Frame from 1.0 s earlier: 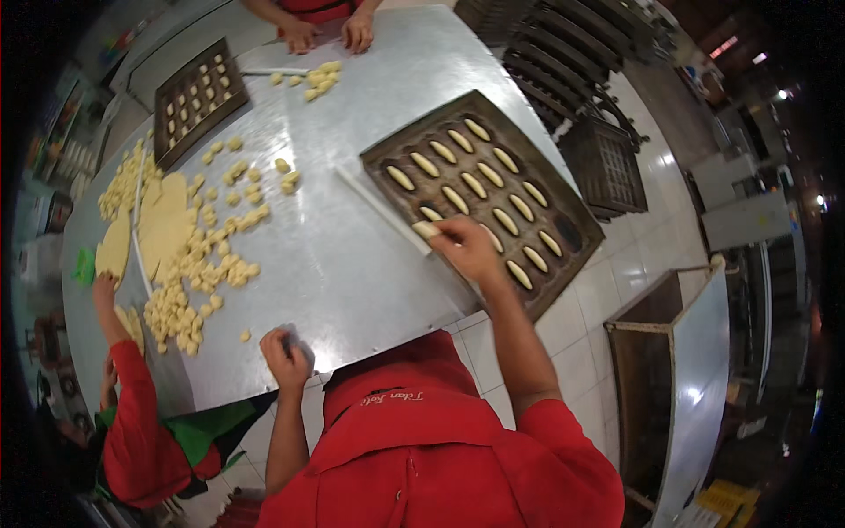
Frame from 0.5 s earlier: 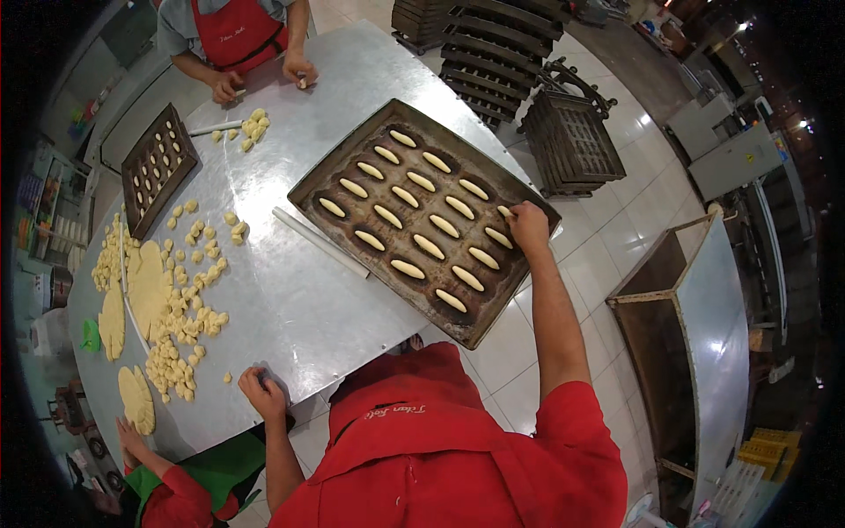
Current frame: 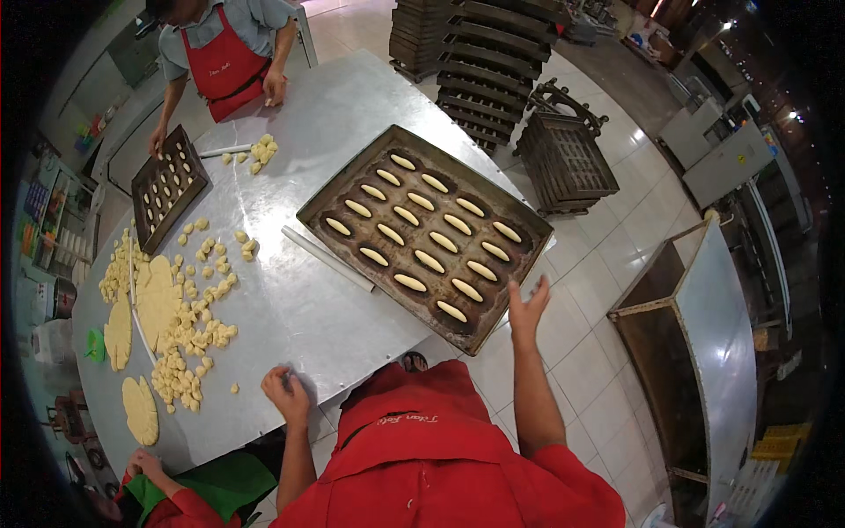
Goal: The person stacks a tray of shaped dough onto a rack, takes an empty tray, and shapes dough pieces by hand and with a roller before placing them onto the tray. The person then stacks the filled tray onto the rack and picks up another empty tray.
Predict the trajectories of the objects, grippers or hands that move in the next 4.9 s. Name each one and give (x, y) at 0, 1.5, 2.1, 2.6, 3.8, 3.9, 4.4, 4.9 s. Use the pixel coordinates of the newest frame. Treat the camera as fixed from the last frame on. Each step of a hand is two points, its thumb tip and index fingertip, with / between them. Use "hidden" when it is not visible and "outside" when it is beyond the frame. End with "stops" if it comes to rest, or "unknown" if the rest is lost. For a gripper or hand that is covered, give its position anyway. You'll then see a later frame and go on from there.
metal baking tray of shaped dough: (422, 235) (568, 299) (559, 284) (559, 274) (574, 234) (576, 229) (571, 223) (565, 210)
oblong shaped dough piece: (507, 232) (642, 328) (655, 301) (664, 293) (658, 309) (660, 310) (649, 307) (650, 297)
left hand: (291, 381)/(285, 372) (418, 247)/(440, 250) (432, 199)/(453, 204) (440, 190)/(458, 193) (461, 203)/(444, 166) (469, 201)/(452, 164) (481, 204)/(466, 169) (466, 194)/(452, 169)
right hand: (511, 281)/(537, 274) (596, 417)/(602, 396) (617, 402)/(624, 381) (631, 400)/(630, 378) (632, 392)/(633, 367) (635, 387)/(635, 366) (639, 374)/(632, 355) (644, 373)/(632, 353)

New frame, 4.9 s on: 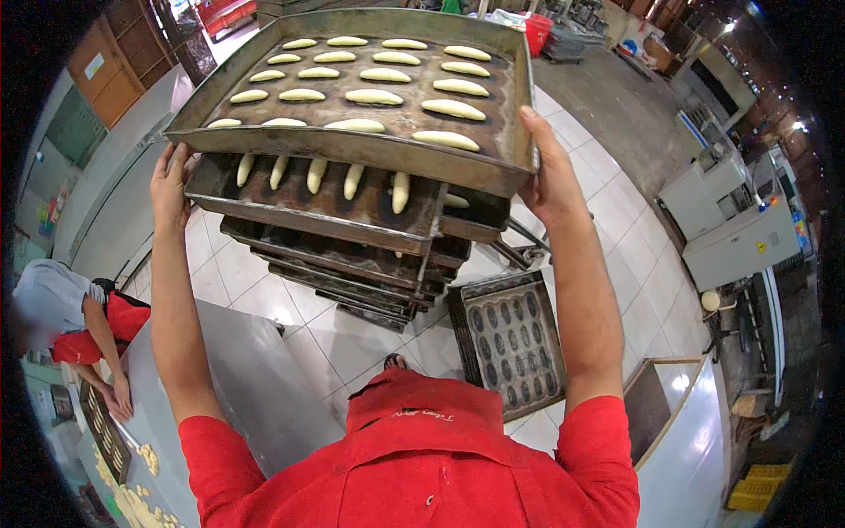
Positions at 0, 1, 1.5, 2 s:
metal baking tray of shaped dough: (363, 90) (237, 106) hidden hidden
empty metal baking tray: (515, 347) (515, 347) (524, 354) (553, 356)
left hand: (181, 149)/(176, 144) (312, 451)/(312, 449) (372, 485)/(369, 482) (414, 506)/(414, 503)
right hand: (530, 116)/(500, 119) (498, 417)/(499, 422) (516, 417)/(516, 418) (564, 367)/(580, 368)

